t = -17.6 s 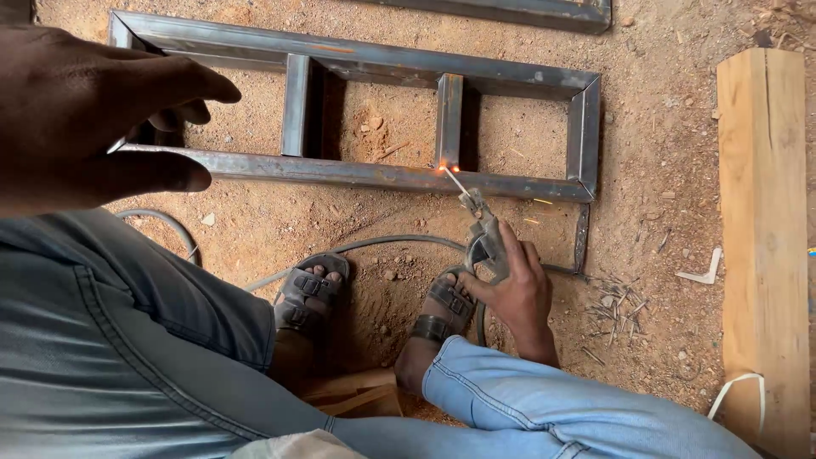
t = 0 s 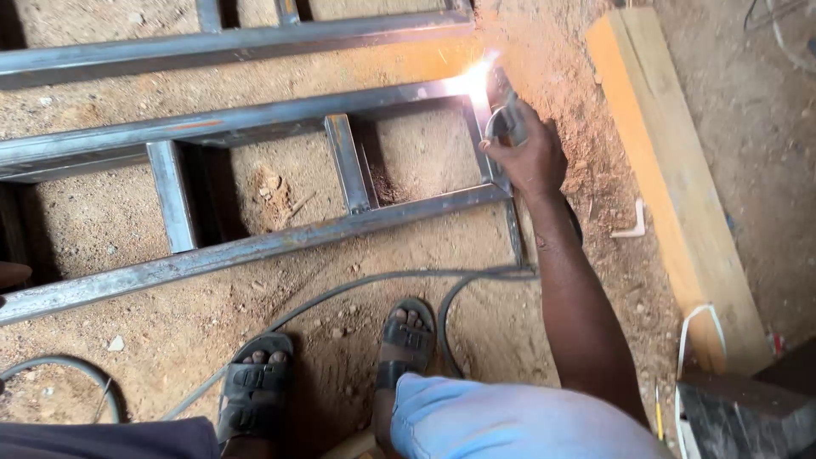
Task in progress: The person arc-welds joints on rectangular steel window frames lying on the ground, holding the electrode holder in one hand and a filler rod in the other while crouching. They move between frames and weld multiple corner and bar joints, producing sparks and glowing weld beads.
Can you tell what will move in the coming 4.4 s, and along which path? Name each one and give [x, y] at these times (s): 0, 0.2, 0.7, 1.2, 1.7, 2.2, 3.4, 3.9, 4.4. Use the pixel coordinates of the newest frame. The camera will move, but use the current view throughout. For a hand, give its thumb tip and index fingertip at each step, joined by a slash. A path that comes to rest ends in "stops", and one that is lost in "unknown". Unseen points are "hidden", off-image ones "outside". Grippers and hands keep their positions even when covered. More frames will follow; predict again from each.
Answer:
welding electrode holder with rod: [509, 110] [527, 122] [539, 237] [425, 156] [390, 131] [387, 134] [389, 132] [391, 137] [388, 130]
right hand: [483, 150]/[519, 102] [500, 166]/[542, 120] [508, 267]/[551, 233] [416, 211]/[440, 150] [385, 180]/[401, 124] stops

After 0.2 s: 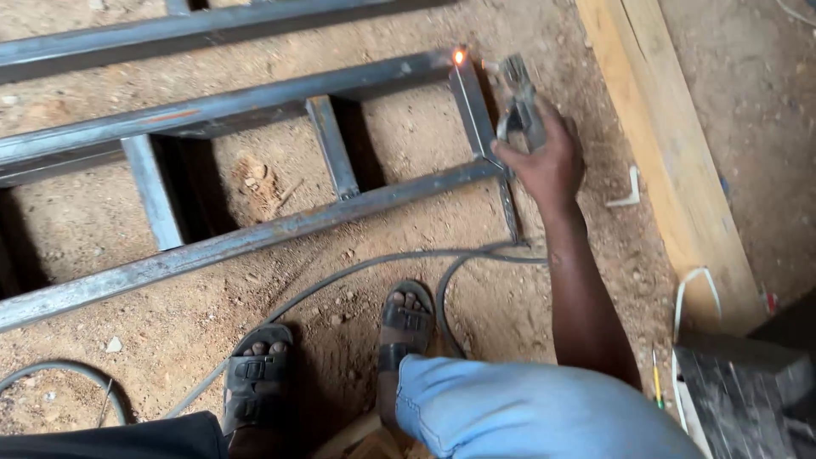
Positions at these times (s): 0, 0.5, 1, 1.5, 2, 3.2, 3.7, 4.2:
welding electrode holder with rod: [524, 102] [538, 219] [421, 140] [386, 116] [383, 119] [384, 118] [387, 122] [384, 115]
right hand: [497, 149]/[539, 99] [507, 250]/[550, 214] [414, 196]/[436, 134] [382, 166]/[396, 108] stops

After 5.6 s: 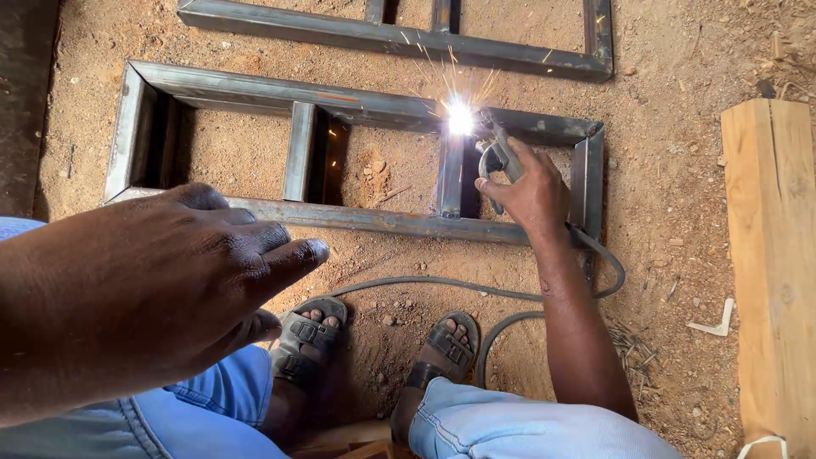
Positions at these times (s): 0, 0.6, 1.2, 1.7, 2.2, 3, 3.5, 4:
right hand: [479, 189]/[513, 141] [479, 188]/[511, 140] [479, 185]/[515, 139] [480, 186]/[511, 138] [479, 184]/[510, 135] [475, 182]/[504, 131] stops

